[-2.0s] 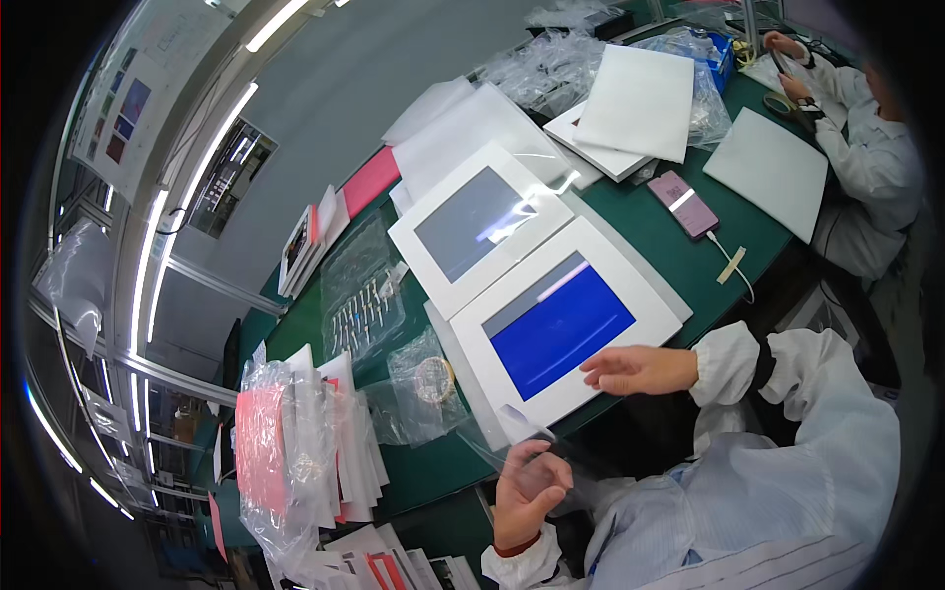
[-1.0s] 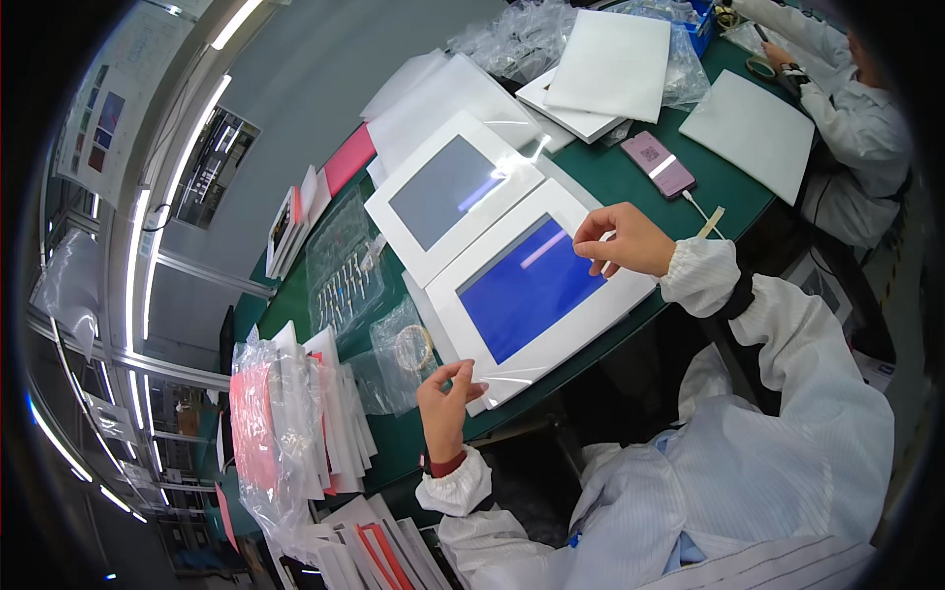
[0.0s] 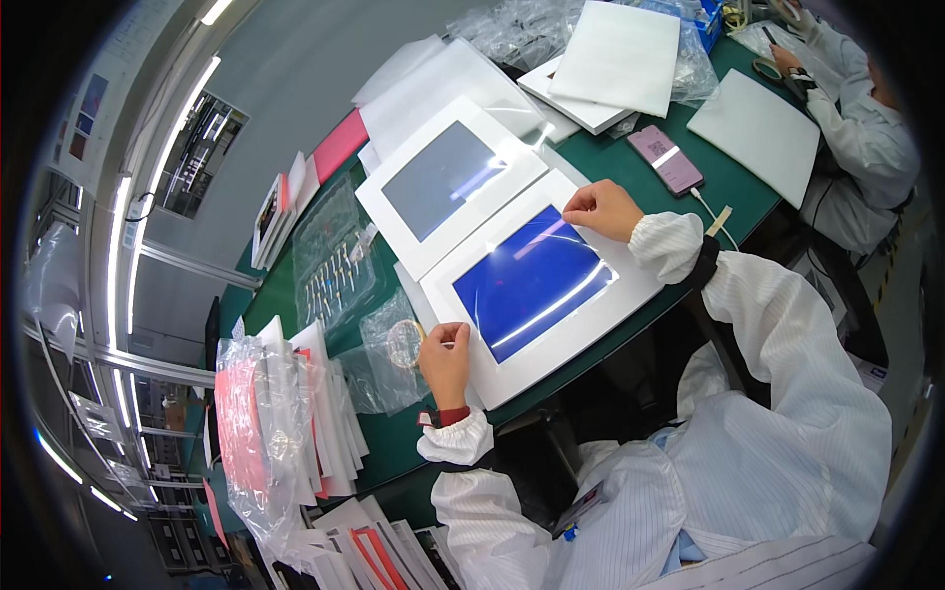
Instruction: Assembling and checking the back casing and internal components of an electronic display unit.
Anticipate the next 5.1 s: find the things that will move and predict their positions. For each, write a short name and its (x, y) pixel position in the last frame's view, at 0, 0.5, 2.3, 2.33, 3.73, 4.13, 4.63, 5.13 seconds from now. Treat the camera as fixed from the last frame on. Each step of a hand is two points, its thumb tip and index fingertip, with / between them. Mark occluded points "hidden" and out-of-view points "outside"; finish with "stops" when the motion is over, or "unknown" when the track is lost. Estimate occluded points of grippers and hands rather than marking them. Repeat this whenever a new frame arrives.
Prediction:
white display unit with blue screen: (534, 283) (534, 283) (534, 283) (534, 284) (536, 289) (557, 304) (538, 301) (521, 310)
small black plastic stand plate: hidden hidden hidden hidden (518, 277) (532, 299) (526, 301) (524, 302)
left hand: (464, 325)/(460, 330) (465, 322)/(459, 324) (464, 349)/(439, 336) (458, 349)/(441, 339) (415, 348)/(410, 334) (459, 345)/(466, 325) (552, 380)/(542, 367) (577, 381)/(560, 364)
right hand: (568, 217)/(570, 215) (568, 218)/(572, 217) (609, 228)/(610, 212) (609, 227)/(611, 215) (607, 193)/(593, 173) (619, 218)/(611, 217) (566, 330)/(566, 323) (576, 338)/(571, 332)

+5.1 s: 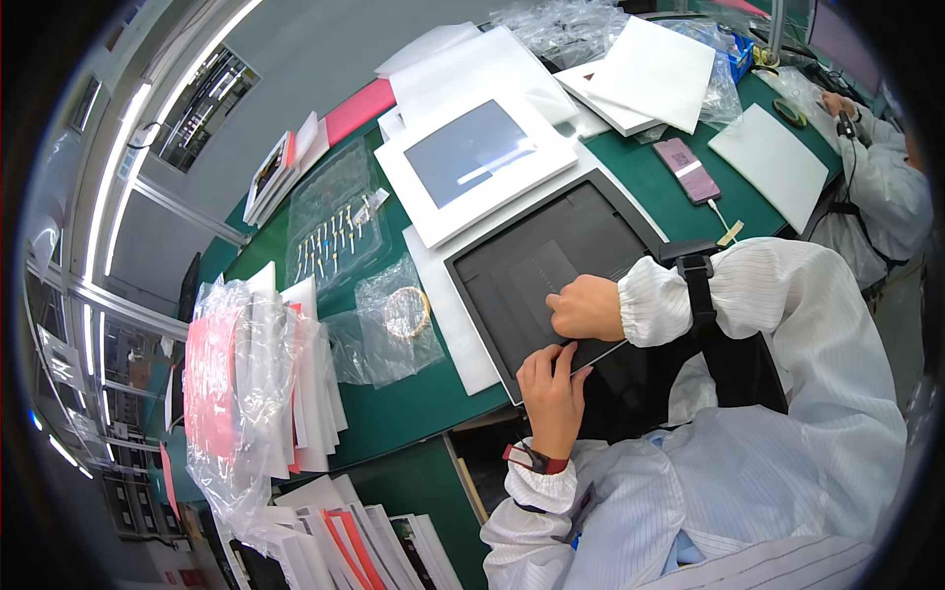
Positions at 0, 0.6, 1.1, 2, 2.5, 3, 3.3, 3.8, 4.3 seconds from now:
white display unit with blue screen: (549, 280) (557, 293) (564, 285) (540, 152) (763, 148) (783, 162) stops
clear protective film: hidden hidden hidden (544, 157) (764, 144) (785, 159) stops
small black plastic stand plate: (537, 283) (534, 263) (533, 213) (572, 244) (588, 257) stops
small clear plastic bag: (369, 345) (369, 345) (369, 345) (369, 345) (369, 345) (369, 345) (366, 339) (390, 295) (432, 277)
left hand: (586, 366)/(572, 346) (584, 366)/(570, 344) (564, 372)/(569, 342) (489, 301)/(469, 305) (543, 316)/(529, 286) (427, 342)/(393, 328) (409, 343)/(382, 338) (354, 308)/(358, 297) (430, 294)/(416, 313)
right hand: (588, 324)/(584, 317) (548, 238)/(538, 233) (556, 210)/(548, 188) (655, 193)/(620, 176) (803, 187)/(785, 187) (721, 197)/(721, 171) (622, 272)/(597, 221) stops

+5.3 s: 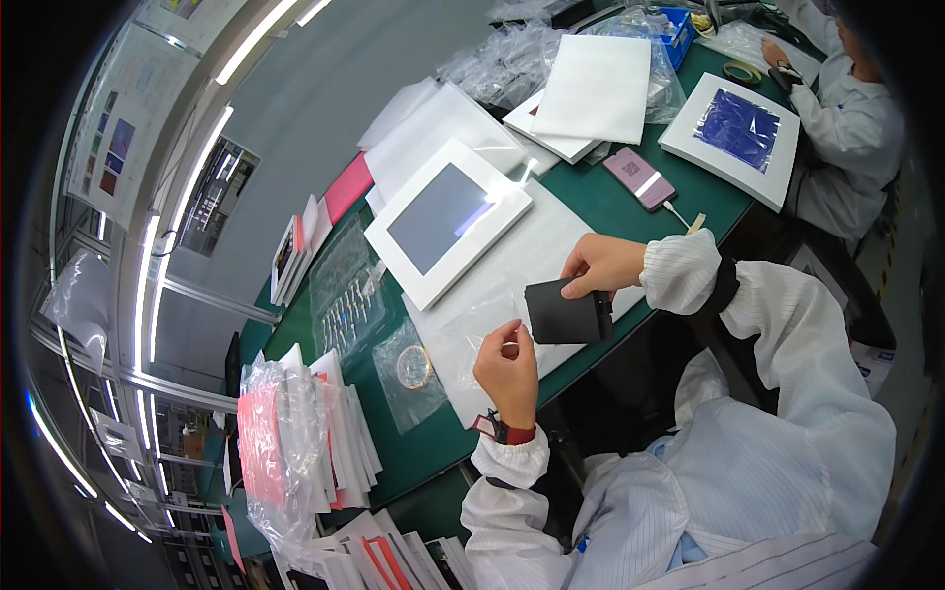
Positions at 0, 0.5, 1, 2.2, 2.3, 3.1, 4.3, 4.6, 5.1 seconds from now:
clear protective film: (505, 164) (505, 164) (505, 164) (505, 164) (505, 164) (505, 164) (505, 164) (488, 167) (488, 193)
small black plastic stand plate: (565, 311) (537, 306) (537, 291) (514, 317) (521, 311) (559, 10) hidden hidden hidden
small clear plastic bag: (495, 317) (502, 306) (516, 294) (482, 280) (491, 282) outside hidden hidden hidden
left hand: (520, 329)/(515, 324) (530, 347)/(521, 331) (542, 337)/(533, 334) (491, 321)/(478, 298) (495, 316)/(483, 294) (510, 324)/(502, 329) (513, 371)/(500, 371) (421, 314)/(412, 315) (397, 289)/(396, 285)
right hand: (568, 292)/(568, 288) (542, 293)/(540, 293) (547, 289)/(549, 280) (504, 290)/(497, 277) (518, 297)/(507, 281) (577, 4)/outside (520, 71)/(512, 69) (508, 166)/(509, 165) (509, 188)/(508, 181)

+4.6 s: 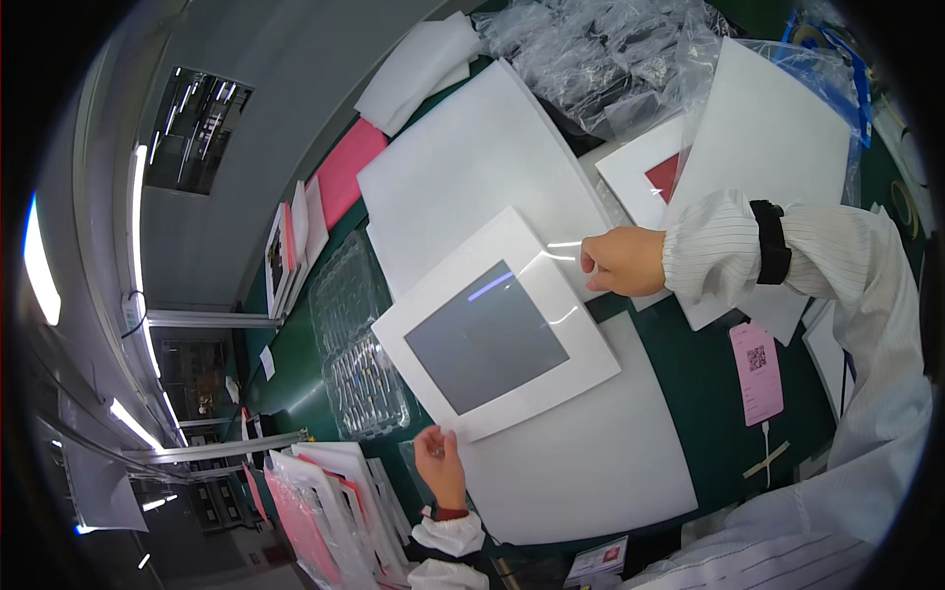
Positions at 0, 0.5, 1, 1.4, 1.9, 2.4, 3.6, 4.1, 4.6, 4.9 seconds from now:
white display unit with grey screen: (487, 335) (480, 345) (474, 368) (467, 369) (469, 372) (478, 372) (478, 369) (482, 375) (538, 505) (572, 505)
clear protective film: (561, 273) (551, 297) (565, 392) (470, 361) (486, 342) (531, 369) (481, 380) (485, 370) hidden hidden
left hand: (450, 433)/(439, 429) (418, 392)/(416, 378) (429, 409)/(419, 392) (438, 409)/(429, 393) (442, 413)/(431, 395) (444, 417)/(430, 398) (442, 418)/(425, 400) (443, 436)/(423, 418) (455, 494)/(445, 496) (477, 514)/(474, 506)
right hand: (593, 285)/(593, 270) (583, 299)/(583, 276) (615, 413)/(576, 385) (479, 346)/(497, 310) (506, 346)/(532, 286) (577, 340)/(578, 325) (458, 426)/(431, 394) (556, 279)/(570, 215) (653, 455)/(654, 451) (668, 458)/(665, 463)

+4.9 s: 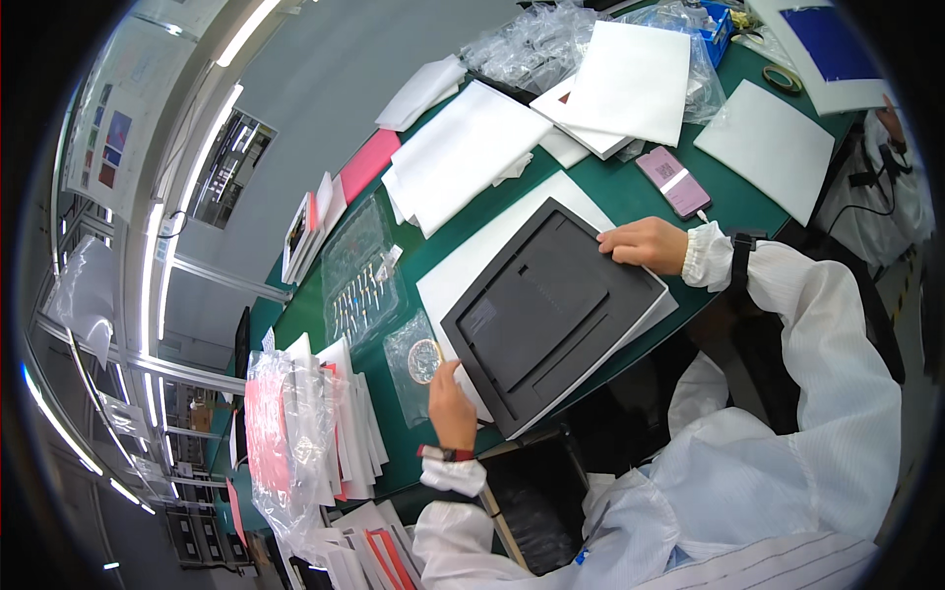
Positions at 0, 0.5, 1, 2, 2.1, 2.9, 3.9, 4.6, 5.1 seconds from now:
left hand: (459, 386)/(456, 365) (448, 495)/(437, 479) (502, 281)/(493, 268) (512, 450)/(513, 435) (534, 482)/(536, 469) outside (734, 498)/(742, 484) (765, 428)/(773, 428) outside
right hand: (627, 253)/(624, 253) (616, 268)/(605, 267) (533, 285)/(522, 280) (653, 335)/(635, 337) (683, 359)/(667, 364) (878, 328)/(878, 326) (898, 319)/(898, 319) (907, 304)/(907, 307) (900, 288)/(903, 293)

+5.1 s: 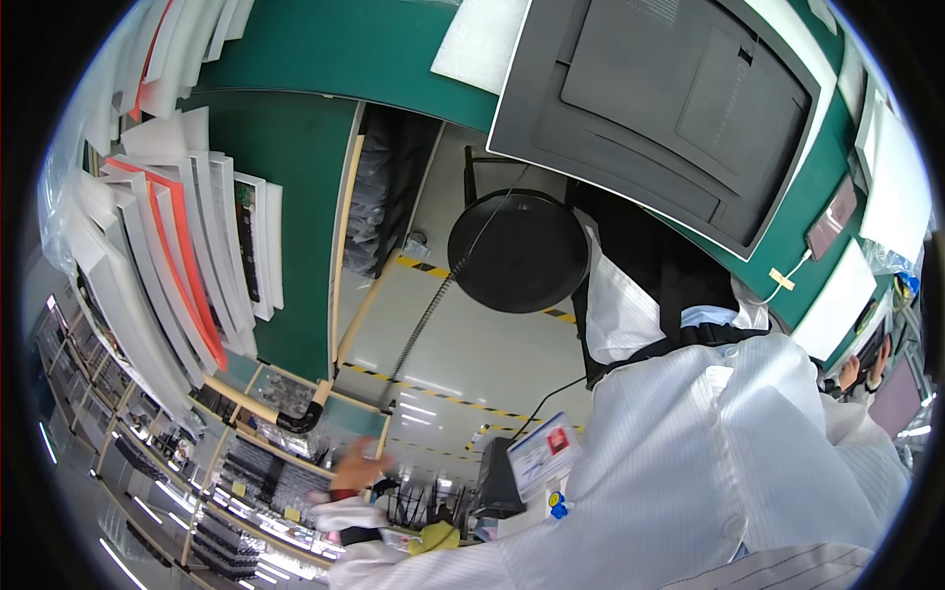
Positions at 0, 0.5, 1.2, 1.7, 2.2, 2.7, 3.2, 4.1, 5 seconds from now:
left hand: (402, 447)/(394, 442) (499, 412)/(497, 403) (408, 296)/(410, 292) (390, 221)/(395, 206) (397, 126)/(409, 93) outside outside (707, 6)/outside (701, 4)/outside
right hand: (732, 421)/(728, 423) (675, 445)/(670, 447) (586, 387)/(583, 389) (588, 324)/(587, 322) (632, 288)/(631, 273) (767, 241)/(774, 224) (739, 62)/(741, 44) (739, 63)/(732, 35) (749, 67)/(746, 28)

